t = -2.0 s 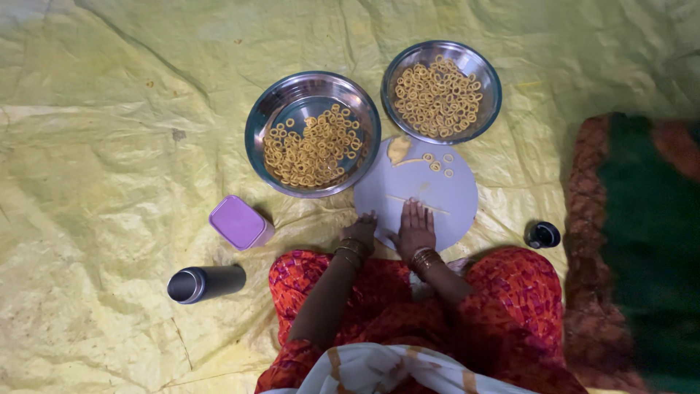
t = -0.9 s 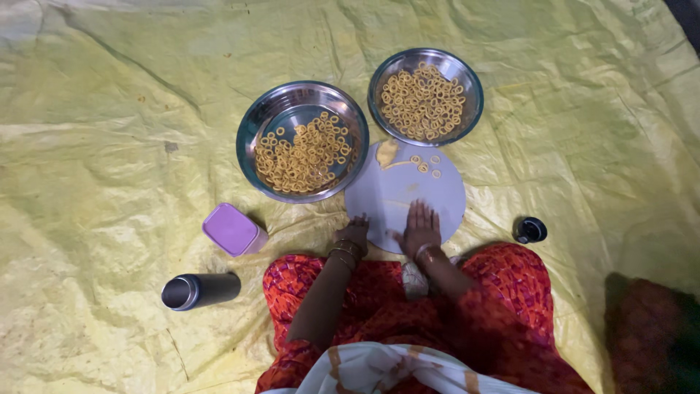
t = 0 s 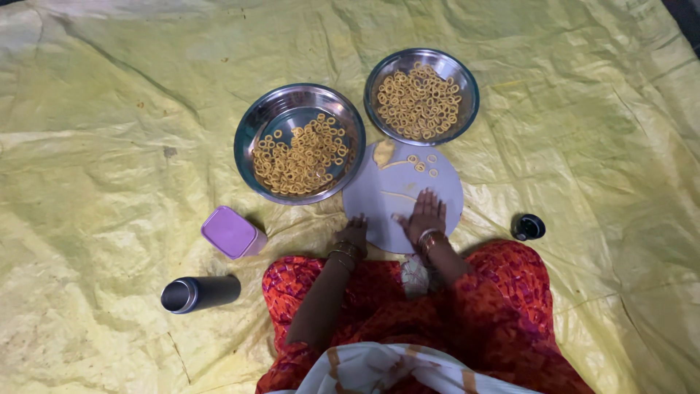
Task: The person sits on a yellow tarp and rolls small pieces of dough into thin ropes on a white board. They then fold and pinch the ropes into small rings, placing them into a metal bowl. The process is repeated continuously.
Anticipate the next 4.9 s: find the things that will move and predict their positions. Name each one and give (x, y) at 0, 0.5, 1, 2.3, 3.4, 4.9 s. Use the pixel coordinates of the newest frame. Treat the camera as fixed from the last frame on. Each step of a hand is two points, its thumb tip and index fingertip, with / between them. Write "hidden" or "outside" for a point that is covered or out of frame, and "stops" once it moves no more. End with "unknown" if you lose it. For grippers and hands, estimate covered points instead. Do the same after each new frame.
thin dough rope: (416, 199) (419, 201) (418, 208) (410, 219) (399, 219) (406, 203)
right hand: (395, 215)/(424, 192) (399, 219)/(427, 194) (389, 225)/(411, 198) (374, 234)/(379, 209) (378, 235)/(388, 206) (378, 217)/(388, 188)

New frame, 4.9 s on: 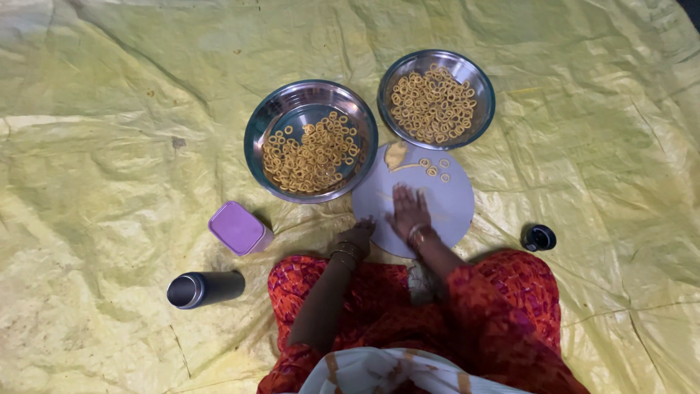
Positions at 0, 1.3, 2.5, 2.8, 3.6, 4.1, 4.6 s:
thin dough rope: (413, 205) (417, 208) (417, 217) (422, 223) (426, 219) (425, 219) (410, 244)
left hand: (365, 240)/(377, 220) (364, 240)/(374, 219) (366, 235)/(376, 217) (380, 218)/(380, 208) (383, 216)/(386, 216) (390, 218)/(390, 216) (403, 244)/(405, 233)
right hand: (384, 218)/(396, 189) (398, 226)/(422, 197) (405, 251)/(424, 222) (470, 228)/(470, 217) (431, 240)/(463, 219) (440, 231)/(465, 206) (408, 256)/(404, 248)

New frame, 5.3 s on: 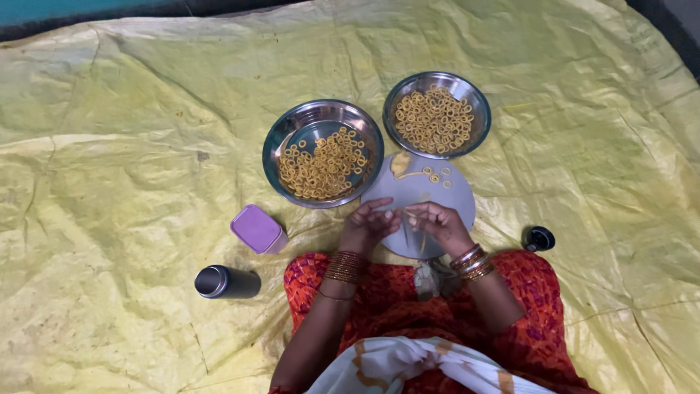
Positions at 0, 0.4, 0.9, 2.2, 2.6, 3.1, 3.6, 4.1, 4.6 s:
thin dough rope: (422, 232) (423, 243) (427, 246) (435, 264) (432, 269) (427, 259) (419, 266) (422, 257) (421, 255)
left hand: (389, 215)/(391, 202) (402, 214)/(404, 198) (404, 220)/(422, 200) (427, 180)/(425, 174) (426, 171)/(424, 165) (421, 250)/(423, 250) (394, 244)/(402, 234) (395, 232)/(399, 215) (409, 230)/(412, 210)
right hand: (416, 219)/(409, 210) (415, 223)/(406, 222) (419, 227)/(411, 228) (434, 246)/(426, 245) (431, 246)/(426, 248) (427, 250)/(420, 246) (419, 257)/(411, 253) (416, 241)/(411, 238) (416, 241)/(407, 241)

